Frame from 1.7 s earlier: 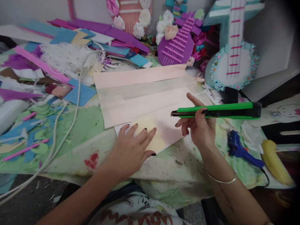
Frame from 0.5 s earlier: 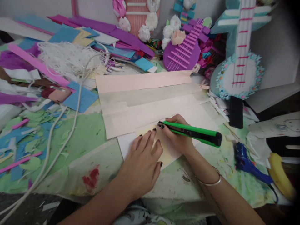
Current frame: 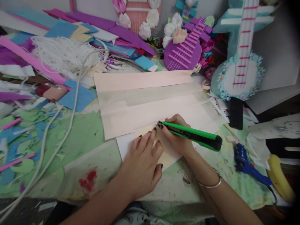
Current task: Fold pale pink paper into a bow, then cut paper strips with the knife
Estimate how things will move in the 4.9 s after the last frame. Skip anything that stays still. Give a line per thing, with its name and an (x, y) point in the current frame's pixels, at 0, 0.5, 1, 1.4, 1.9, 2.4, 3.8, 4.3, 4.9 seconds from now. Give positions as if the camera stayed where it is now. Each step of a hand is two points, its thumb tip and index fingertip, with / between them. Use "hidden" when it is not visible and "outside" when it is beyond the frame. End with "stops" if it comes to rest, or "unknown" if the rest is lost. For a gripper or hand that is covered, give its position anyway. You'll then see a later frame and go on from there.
green and black utility knife: (190, 134) (189, 135) (190, 136) (191, 137) (191, 138) (190, 139) (191, 144) (194, 144) (194, 144)
left hand: (161, 164)/(160, 145) (162, 163)/(159, 137) stops
right hand: (163, 126)/(168, 125) (162, 126)/(167, 126) (162, 127)/(167, 126) (162, 128)/(167, 128) (163, 129)/(167, 128) (163, 130)/(167, 130) (163, 132)/(167, 133) stops

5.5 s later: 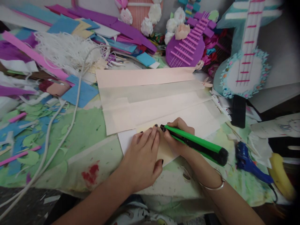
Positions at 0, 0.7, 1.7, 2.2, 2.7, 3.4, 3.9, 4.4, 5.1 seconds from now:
green and black utility knife: (195, 141) (195, 143) (195, 143) (197, 144) (198, 146) (198, 145) (199, 146) (198, 147) (199, 150)
right hand: (166, 130)/(170, 131) (166, 131)/(170, 132) (168, 132)/(171, 132) (169, 133)/(172, 133) (169, 133)/(171, 134) (169, 134)/(172, 134) (169, 134)/(172, 134) (170, 135)/(172, 136) (169, 137)/(173, 138)

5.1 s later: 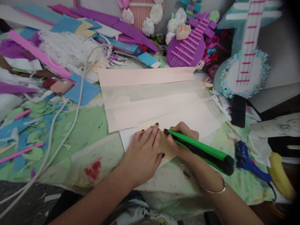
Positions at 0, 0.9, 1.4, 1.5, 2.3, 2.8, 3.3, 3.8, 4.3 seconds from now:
green and black utility knife: (199, 148) (201, 150) (201, 151) (201, 151) (205, 155) (203, 155) (204, 156) (205, 158) (205, 160)
right hand: (170, 135)/(174, 136) (170, 137)/(174, 138) (170, 138)/(174, 138) (171, 138)/(174, 139) (173, 139)/(176, 139) (172, 139)/(175, 139) (172, 139)/(175, 139) (173, 140)/(176, 141) (172, 142)/(177, 143)

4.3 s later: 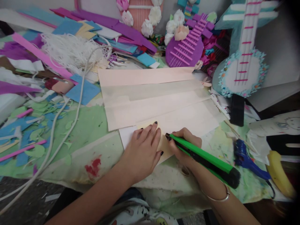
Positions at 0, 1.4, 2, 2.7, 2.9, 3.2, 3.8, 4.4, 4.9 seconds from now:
green and black utility knife: (202, 156) (207, 161) (207, 162) (207, 163) (210, 166) (210, 165) (210, 167) (213, 171) (217, 175)
right hand: (170, 140)/(175, 140) (175, 143)/(179, 145) (176, 145)/(179, 147) (177, 146)/(178, 148) (177, 146)/(179, 149) (177, 147)/(179, 149) (177, 147)/(179, 149) (178, 149)/(181, 151) (180, 151)/(182, 153)

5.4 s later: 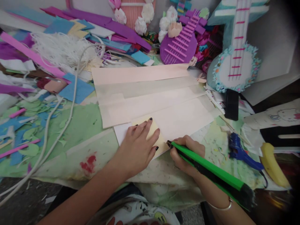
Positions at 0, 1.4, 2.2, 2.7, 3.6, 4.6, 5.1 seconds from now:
green and black utility knife: (210, 168) (211, 178) (212, 179) (214, 183) (188, 101) (161, 104) (161, 106)
right hand: (174, 146)/(176, 147) (177, 150)/(177, 151) (178, 152)/(179, 154) (178, 152)/(179, 154) (159, 108)/(157, 102) (142, 113)/(143, 113) (142, 115)/(142, 114)

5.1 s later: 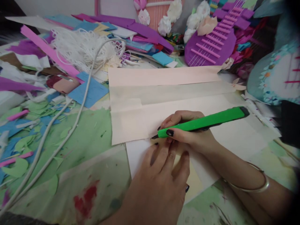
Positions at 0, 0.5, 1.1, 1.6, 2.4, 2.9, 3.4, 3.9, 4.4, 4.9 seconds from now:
green and black utility knife: (202, 122) (202, 124) (202, 124) (204, 122) (204, 122) (205, 122) stops
right hand: (168, 133)/(168, 131) (168, 135)/(168, 132) (168, 135)/(169, 132) (168, 133)/(170, 132) (169, 131)/(172, 132) (170, 131)/(173, 131) (171, 130)/(173, 130) (173, 129)/(175, 129) (173, 131)/(174, 129) (173, 132)/(173, 130)

